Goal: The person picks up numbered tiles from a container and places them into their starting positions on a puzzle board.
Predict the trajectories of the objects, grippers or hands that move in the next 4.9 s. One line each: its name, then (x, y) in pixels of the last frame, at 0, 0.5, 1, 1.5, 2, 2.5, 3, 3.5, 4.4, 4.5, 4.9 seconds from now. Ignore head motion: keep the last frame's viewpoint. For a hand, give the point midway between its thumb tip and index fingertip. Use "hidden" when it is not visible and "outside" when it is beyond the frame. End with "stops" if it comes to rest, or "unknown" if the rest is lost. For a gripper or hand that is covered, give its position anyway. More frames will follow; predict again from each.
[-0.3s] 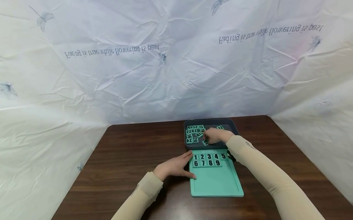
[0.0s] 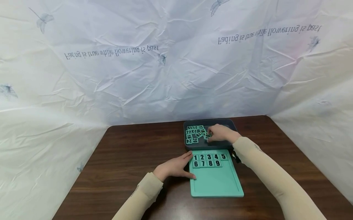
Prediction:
mint green number 10 tile: (207, 137) (222, 140) (226, 159) (225, 162) stops
right hand: (210, 140) (224, 143) (229, 164) (230, 170) (225, 166) (224, 164) (220, 136) (215, 128) (218, 138) stops

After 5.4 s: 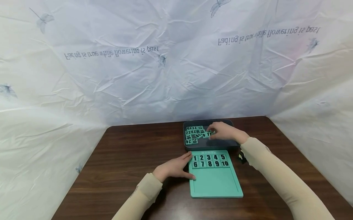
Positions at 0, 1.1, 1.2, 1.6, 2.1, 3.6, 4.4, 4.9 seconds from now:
mint green number 11 tile: (210, 134) (203, 172) (202, 172) (199, 172) stops
right hand: (209, 136) (203, 175) (202, 175) (199, 175) (196, 175) (218, 112) (221, 128) (222, 129)

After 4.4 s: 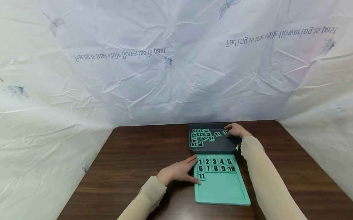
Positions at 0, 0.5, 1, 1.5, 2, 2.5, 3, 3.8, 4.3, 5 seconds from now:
mint green number 12 tile: (226, 133) (225, 132) (226, 124) (222, 127) (220, 143) (217, 171) (214, 178) (210, 176) stops
right hand: (228, 132) (229, 132) (230, 124) (225, 128) (222, 145) (218, 173) (215, 183) (210, 180) (209, 168) (202, 118)

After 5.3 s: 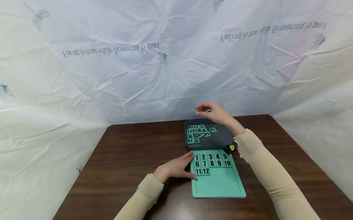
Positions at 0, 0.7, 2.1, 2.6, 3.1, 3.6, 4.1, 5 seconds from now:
mint green number 13 tile: (213, 130) (213, 130) (213, 130) (213, 133) (213, 132) (212, 132) (215, 152) (214, 170)
right hand: (197, 111) (206, 110) (218, 130) (215, 133) (215, 133) (214, 133) (217, 155) (216, 174)

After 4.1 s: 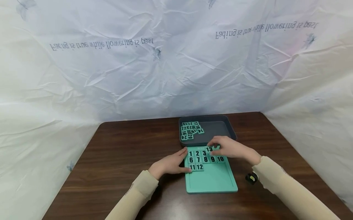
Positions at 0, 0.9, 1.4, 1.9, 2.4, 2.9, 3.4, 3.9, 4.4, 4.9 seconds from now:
mint green number 13 tile: (209, 149) (208, 167) stops
right hand: (211, 152) (210, 170) (207, 170) (205, 142) (203, 125) (204, 130) (206, 132) stops

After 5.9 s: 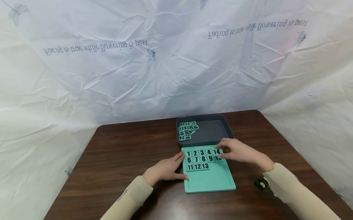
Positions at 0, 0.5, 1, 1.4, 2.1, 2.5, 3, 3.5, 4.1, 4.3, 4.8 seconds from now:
mint green number 14 tile: (217, 152) (217, 168) (213, 165) stops
mint green number 15 tile: (182, 124) (182, 124) (182, 124) (182, 124) (182, 124) (182, 124) (182, 124) (182, 124) (182, 125) (183, 125) (192, 127)
right hand: (218, 154) (219, 171) (215, 169) (214, 169) (212, 158) (203, 133) (185, 117) (182, 122) (184, 126) (186, 126) (194, 129)

